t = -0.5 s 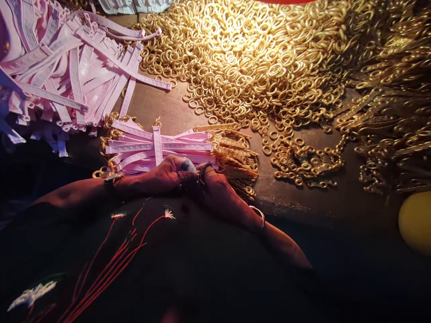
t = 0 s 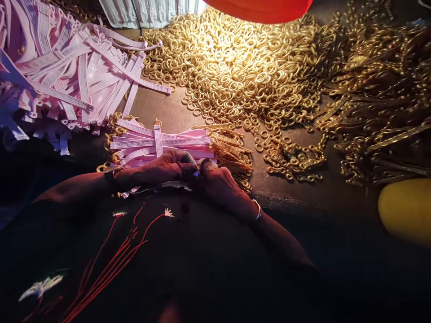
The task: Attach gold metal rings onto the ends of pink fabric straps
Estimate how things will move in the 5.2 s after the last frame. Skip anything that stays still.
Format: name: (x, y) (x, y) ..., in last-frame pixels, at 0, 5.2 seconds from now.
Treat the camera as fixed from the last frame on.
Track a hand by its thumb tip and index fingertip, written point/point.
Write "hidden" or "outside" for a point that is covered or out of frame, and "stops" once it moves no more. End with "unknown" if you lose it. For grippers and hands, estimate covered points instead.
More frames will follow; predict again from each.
right hand: (192, 176)/(196, 173) (126, 197)/(124, 197)

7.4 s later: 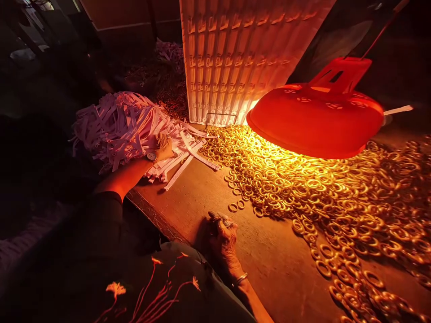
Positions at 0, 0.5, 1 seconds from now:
bunch of loose pink straps: (168, 144) (185, 159) (204, 175)

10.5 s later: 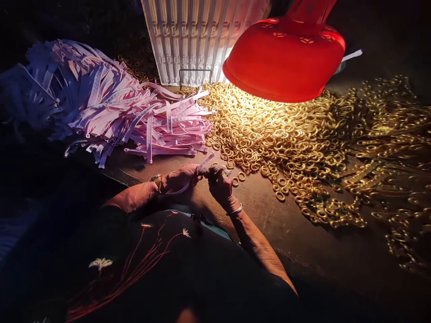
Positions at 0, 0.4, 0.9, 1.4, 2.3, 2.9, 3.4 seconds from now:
pink fabric strap: (190, 179) (188, 177) (192, 182) (188, 194) (208, 212) (204, 211) (204, 214)
gold ring chain: (215, 170) (223, 162) (223, 166) (221, 173) (216, 192) (212, 207) (214, 208)
left hand: (210, 171)/(205, 174) (222, 160)/(218, 160) (223, 163)/(216, 165) (226, 173)/(218, 174) (220, 210)/(210, 209) stops
right hand: (205, 172)/(209, 174) (229, 157)/(226, 161) (227, 160)/(223, 165) (221, 166)/(225, 174) unknown

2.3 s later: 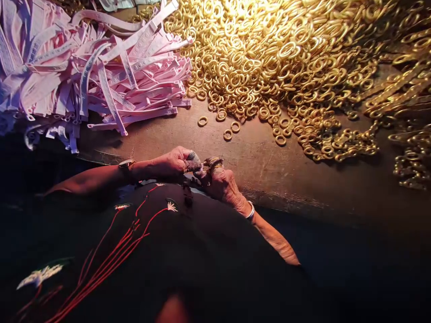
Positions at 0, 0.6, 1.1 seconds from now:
gold ring chain: (205, 152) (202, 168) (205, 169)

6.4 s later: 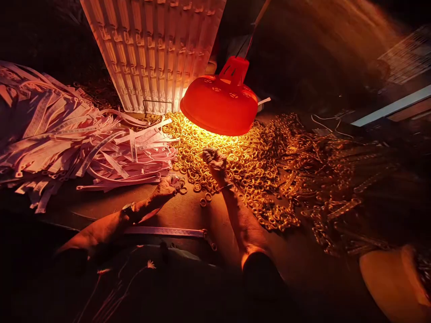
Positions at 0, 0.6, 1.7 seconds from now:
pink fabric strap: (154, 210) (164, 212) (168, 215)
gold ring chain: (209, 155) (193, 184) (187, 188)
left hand: (188, 183)/(181, 183) (197, 183)/(187, 186) (186, 187)/(182, 189)
right hand: (198, 153)/(198, 148) (192, 178)/(188, 173) (191, 181)/(188, 186)

